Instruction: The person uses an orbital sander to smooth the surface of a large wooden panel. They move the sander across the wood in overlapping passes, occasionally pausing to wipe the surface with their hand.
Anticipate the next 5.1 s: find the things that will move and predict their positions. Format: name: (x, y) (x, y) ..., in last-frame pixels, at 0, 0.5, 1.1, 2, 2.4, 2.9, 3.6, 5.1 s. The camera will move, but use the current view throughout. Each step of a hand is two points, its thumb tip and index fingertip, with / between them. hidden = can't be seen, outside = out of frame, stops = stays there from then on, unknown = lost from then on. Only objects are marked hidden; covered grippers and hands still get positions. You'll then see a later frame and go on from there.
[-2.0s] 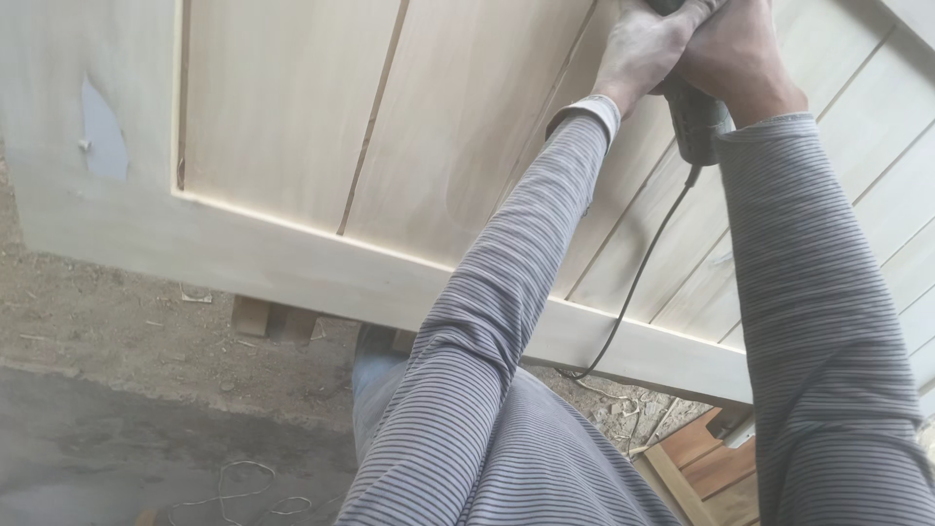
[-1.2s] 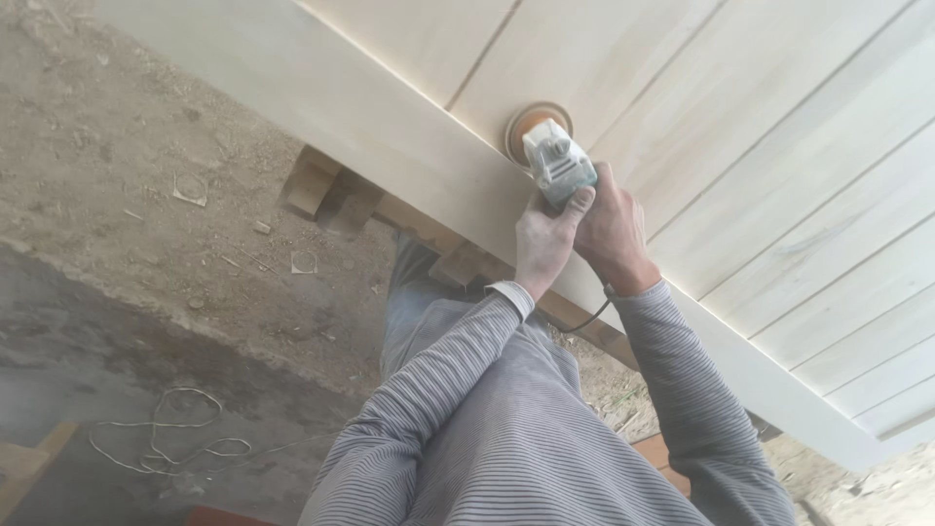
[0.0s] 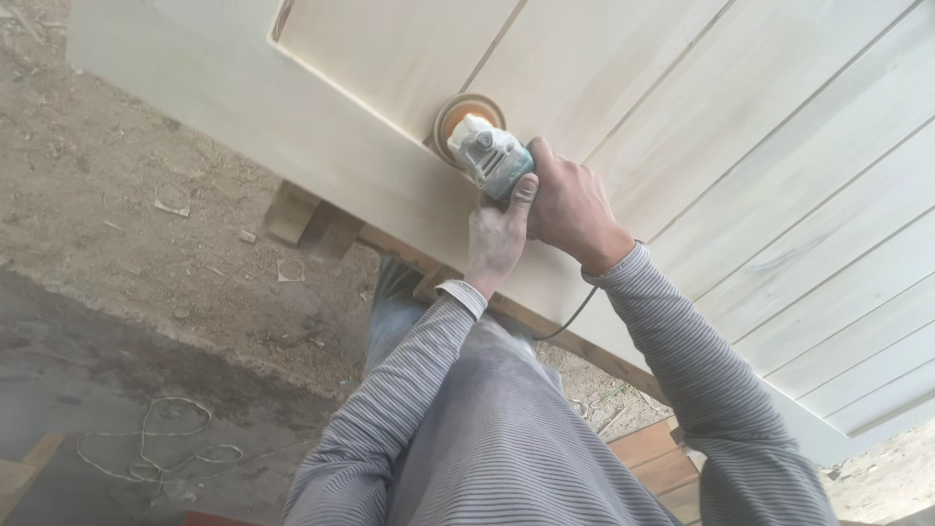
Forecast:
teal corded disc sander: (511, 174) (701, 26) (588, 115) (664, 74) (644, 58) outside (614, 150) outside
left hand: (532, 181)/(515, 170) (745, 1)/(723, 22) (610, 117)/(604, 105) (682, 87)/(658, 134) (668, 64)/(662, 67) outside (638, 154)/(634, 141) outside
right hand: (511, 195)/(534, 164) (659, 36)/outside (590, 146)/(609, 98) (649, 116)/(663, 68) (643, 98)/(669, 39) outside (617, 177)/(635, 128) (714, 3)/outside

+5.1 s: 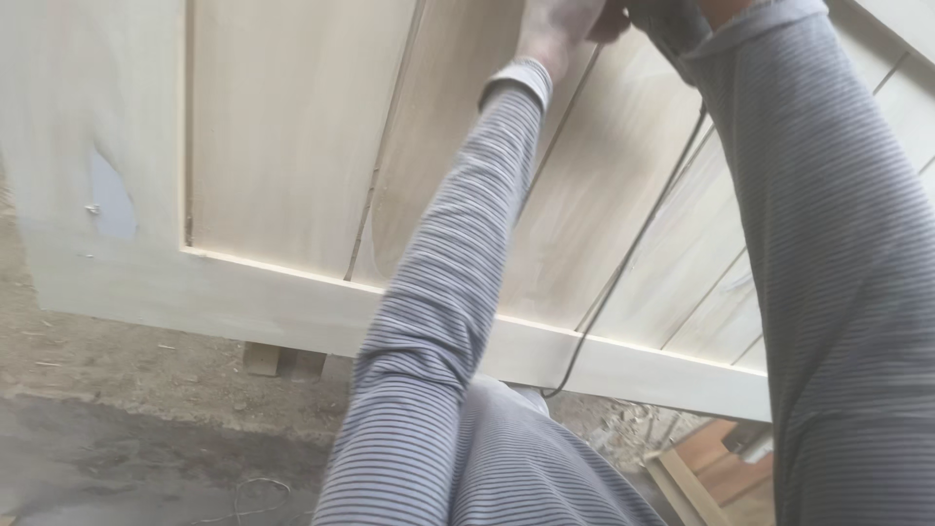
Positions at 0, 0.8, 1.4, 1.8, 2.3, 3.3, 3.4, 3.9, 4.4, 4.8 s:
teal corded disc sander: (665, 18) (550, 150) (673, 74) (518, 241) (702, 54) (580, 173) (604, 166) (525, 229) (500, 272) (412, 273)
left hand: outside (568, 163)/(565, 143) (697, 51)/(671, 74) (531, 243)/(528, 212) outside/(684, 34) (598, 178)/(597, 167) (626, 156)/(609, 147) (542, 237)/(536, 204) (517, 286)/(502, 249) (424, 285)/(427, 254)
right hand: (591, 73)/(608, 47) (565, 206)/(574, 138) (639, 87)/(662, 59) (530, 263)/(537, 215) (654, 61)/(675, 54) (553, 208)/(562, 159) (561, 195)/(573, 155) (532, 255)/(541, 205) (500, 297)/(519, 264) (421, 292)/(431, 263)

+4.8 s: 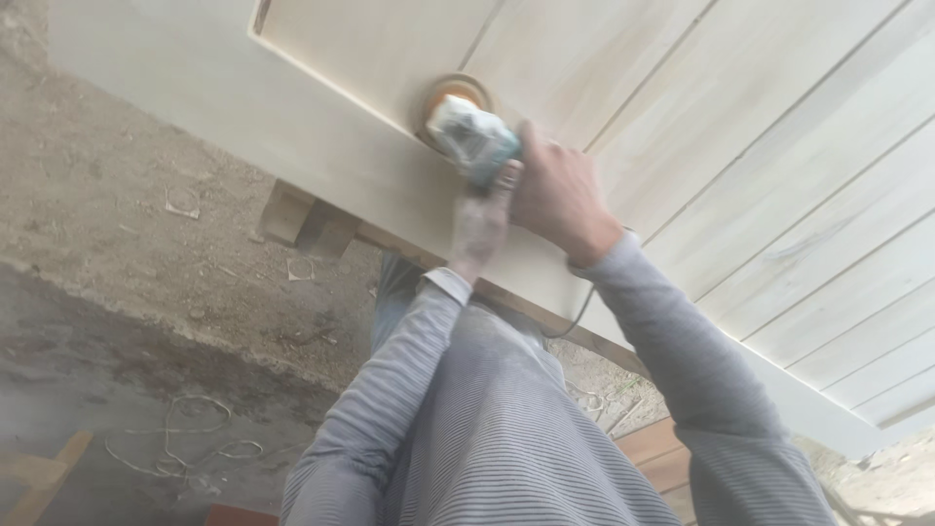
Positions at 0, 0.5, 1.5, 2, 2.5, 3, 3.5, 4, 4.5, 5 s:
teal corded disc sander: (500, 161) (600, 217) outside (621, 80) outside (732, 26) (837, 18) (567, 166) (839, 7) (539, 156)
left hand: (515, 171)/(511, 153) (625, 219)/(613, 200) outside (640, 88)/(624, 87) outside (770, 26)/(734, 37) outside/(826, 0) (572, 161)/(557, 144) outside (544, 141)/(539, 127)
right hand: (505, 182)/(526, 151) (601, 226)/(625, 199) outside (630, 118)/(658, 57) outside (717, 99)/(755, 27) (795, 9)/outside (580, 172)/(594, 141) outside (551, 149)/(571, 123)

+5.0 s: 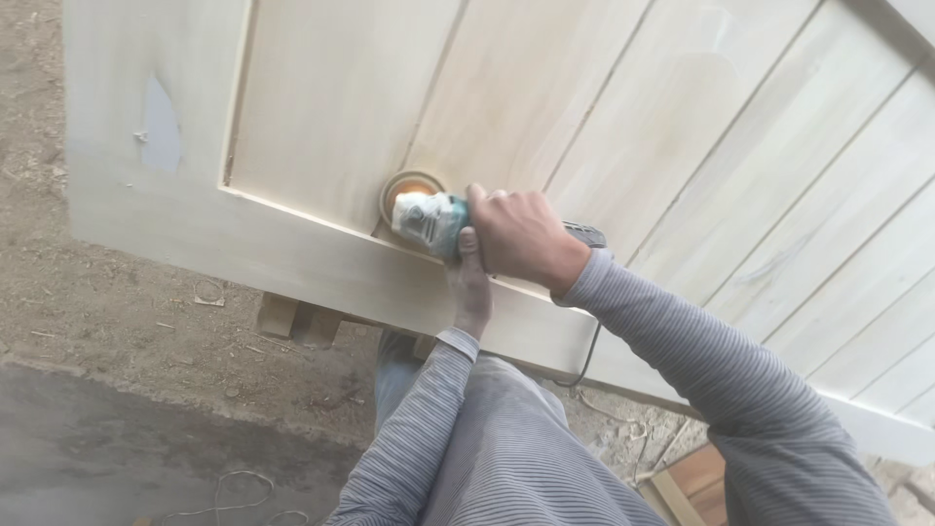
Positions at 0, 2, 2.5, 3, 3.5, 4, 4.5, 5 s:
teal corded disc sander: (475, 228) (592, 26) (606, 343) (734, 438) (611, 412) (615, 477) (577, 470) (570, 396)
left hand: (472, 217)/(476, 197) (601, 27)/(586, 66) (490, 336)/(489, 307) (561, 10)/outside (419, 289)/(422, 252) (350, 349)/(347, 352) (162, 389)/(171, 380) (347, 408)/(345, 387)
right hand: (482, 221)/(495, 194) (581, 101)/(613, 43) (578, 366)/(609, 320) (711, 417)/(760, 426) (602, 409)/(620, 389) (618, 471)/(643, 446) (577, 463)/(608, 445) (615, 402)/(570, 356)

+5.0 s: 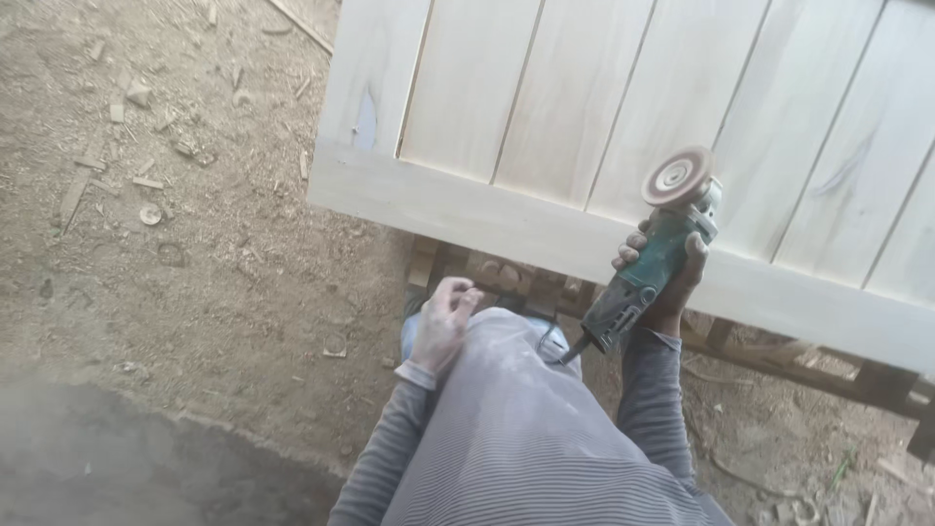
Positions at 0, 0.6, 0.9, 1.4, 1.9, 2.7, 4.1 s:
teal corded disc sander: (654, 256) (569, 161) (566, 116) (556, 142) (619, 92) (583, 191) (511, 94)
left hand: (471, 293)/(469, 290) (574, 192)/(565, 204) (576, 132)/(568, 141) (567, 164)/(558, 165) (609, 210)/(609, 171) (559, 245)/(560, 232) (465, 169)/(419, 129)
right hand: (694, 240)/(648, 226) (550, 187)/(575, 173) (555, 143)/(584, 125) (555, 166)/(577, 153) (605, 92)/(615, 91) (558, 213)/(564, 193) (654, 241)/(669, 231)

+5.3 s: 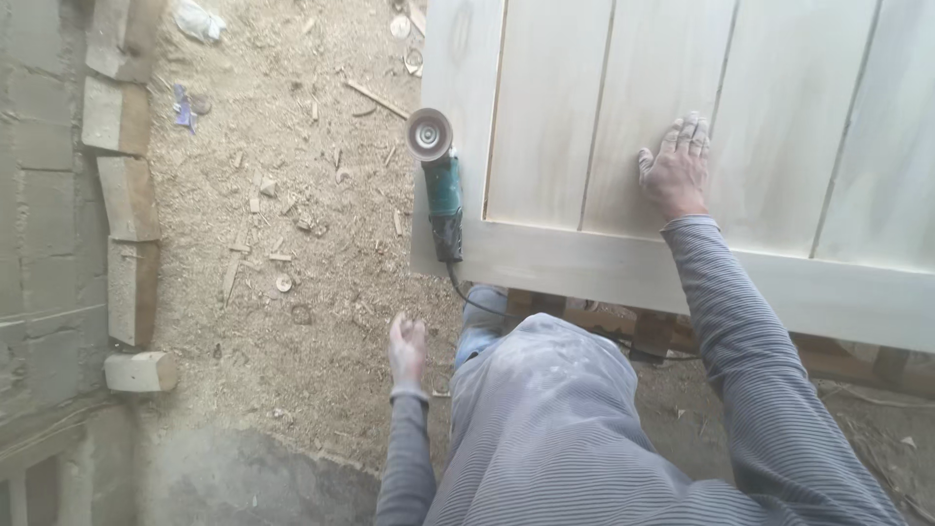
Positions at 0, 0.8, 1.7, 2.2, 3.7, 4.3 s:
left hand: (422, 316)/(401, 308) (431, 108)/(409, 83) (447, 149)/(431, 121) (457, 158)/(445, 131) (475, 183)/(459, 143) (490, 169)/(458, 151)
right hand: (642, 149)/(684, 116) (658, 195)/(694, 177) (565, 269)/(607, 256) (568, 270)/(614, 257) (540, 207)/(563, 191) (471, 137)/(490, 128)

